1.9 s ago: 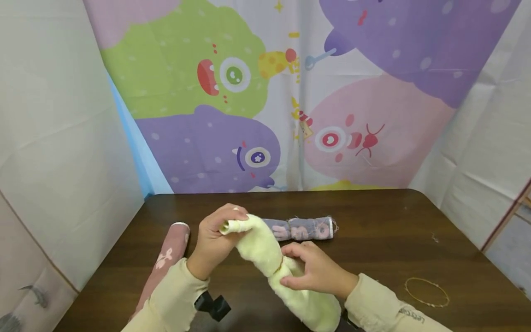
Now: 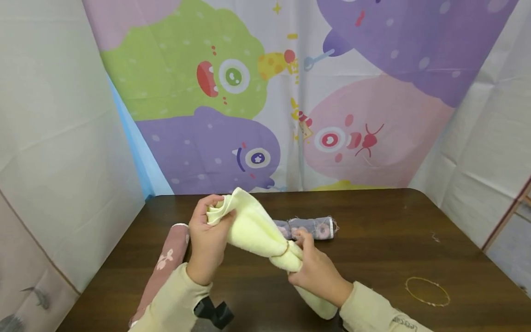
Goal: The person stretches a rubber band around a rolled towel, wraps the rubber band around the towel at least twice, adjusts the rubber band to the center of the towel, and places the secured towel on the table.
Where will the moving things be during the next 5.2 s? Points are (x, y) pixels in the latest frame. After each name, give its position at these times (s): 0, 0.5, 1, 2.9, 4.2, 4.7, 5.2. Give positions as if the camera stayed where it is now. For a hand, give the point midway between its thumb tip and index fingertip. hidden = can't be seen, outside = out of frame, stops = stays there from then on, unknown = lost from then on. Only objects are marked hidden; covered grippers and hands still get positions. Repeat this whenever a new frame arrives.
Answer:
rolled yellow towel: (280, 251) (280, 243) (286, 247) (293, 254) stops
rolled pink towel: (163, 271) (163, 271) (163, 271) hidden (181, 260) (194, 256) (211, 255)
yellow-brown rubber band: (283, 250) (275, 243) (279, 246) (283, 254) stops
yellow-brown rubber band: (427, 291) (427, 291) (427, 291) (427, 291) hidden (418, 273) (397, 267)
left hand: (230, 203) (222, 217) (226, 233) unknown
right hand: (290, 253) (311, 244) (316, 240) (390, 261) unknown

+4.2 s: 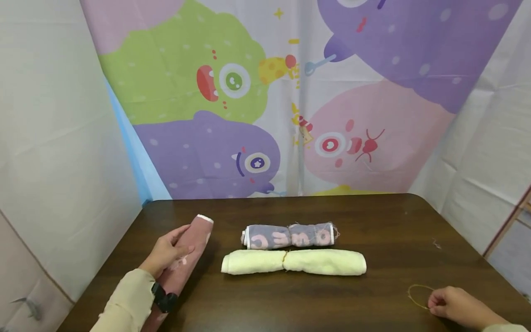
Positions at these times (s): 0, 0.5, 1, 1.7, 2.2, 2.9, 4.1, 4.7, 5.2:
rolled pink towel: (180, 269) (194, 267) (215, 266) (231, 275) (241, 278) (262, 286) (270, 286) (268, 287) (264, 280)
yellow-brown rubber band: hidden (424, 283) (405, 276) (381, 273) (356, 263) (329, 248) (302, 249) (288, 245) (284, 241)
left hand: (194, 233) (209, 227) (228, 235) (242, 248) (252, 253) (274, 259) (283, 256) (277, 240) (266, 233)

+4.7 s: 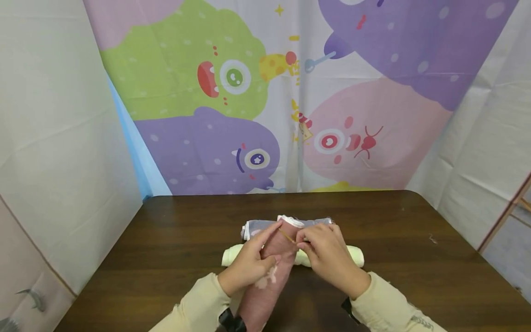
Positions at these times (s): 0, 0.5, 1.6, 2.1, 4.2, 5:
rolled pink towel: (269, 279) (264, 272) (266, 274) (270, 274) (282, 287) (277, 291)
yellow-brown rubber band: (289, 237) (285, 232) (292, 249) (302, 237) (302, 253) (300, 260)
left hand: (277, 234) (267, 227) (267, 229) (272, 231) (284, 243) (294, 259)
right hand: (291, 243) (298, 243) (300, 260) (321, 241) (296, 247) (296, 252)

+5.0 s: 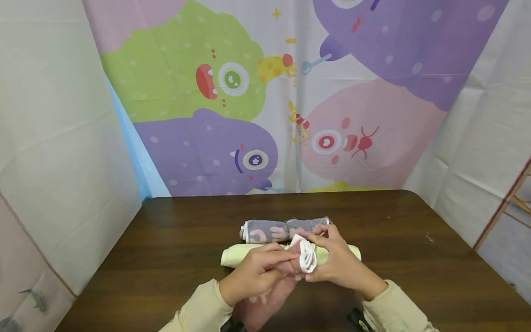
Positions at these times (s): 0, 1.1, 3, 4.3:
rolled pink towel: (275, 289) (278, 295) (273, 273) (305, 264)
yellow-brown rubber band: (297, 258) hidden (282, 235) (269, 252)
left hand: (292, 257) (298, 268) (272, 229) (264, 246)
right hand: (294, 250) (289, 258) (302, 228) (312, 267)

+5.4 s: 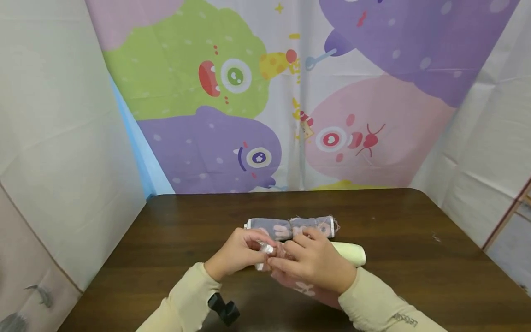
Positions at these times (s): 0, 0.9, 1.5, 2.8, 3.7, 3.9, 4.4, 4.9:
rolled pink towel: (305, 285) (294, 262) (290, 256) (302, 279) (300, 285) (300, 285) (291, 280) (281, 266)
yellow-brown rubber band: (280, 252) (295, 253) (293, 253) (278, 264) (279, 267) (284, 268) (288, 271) (284, 254)
left hand: (270, 247) (255, 242) (269, 233) (274, 248) (270, 245) (270, 245) (258, 233) (260, 223)
right hand: (273, 253) (294, 250) (287, 247) (281, 248) (283, 251) (288, 255) (291, 262) (282, 257)

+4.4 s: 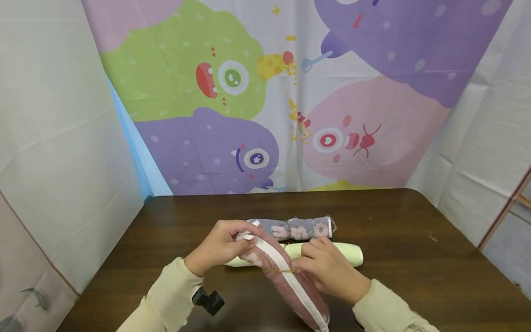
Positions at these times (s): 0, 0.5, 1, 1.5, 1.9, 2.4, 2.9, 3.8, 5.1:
rolled pink towel: (288, 279) (278, 267) (285, 272) (286, 278) (273, 293) (271, 296) (283, 290) (289, 268) (282, 280)
yellow-brown rubber band: (285, 271) (282, 255) (275, 259) (275, 267) (269, 286) (275, 288) (280, 289) (295, 272) (277, 277)
left hand: (256, 233) (257, 224) (259, 228) (260, 244) (261, 247) (264, 249) (256, 246) (260, 233) (264, 236)
right hand: (288, 262) (280, 257) (280, 260) (279, 250) (273, 271) (269, 276) (284, 279) (293, 270) (280, 267)

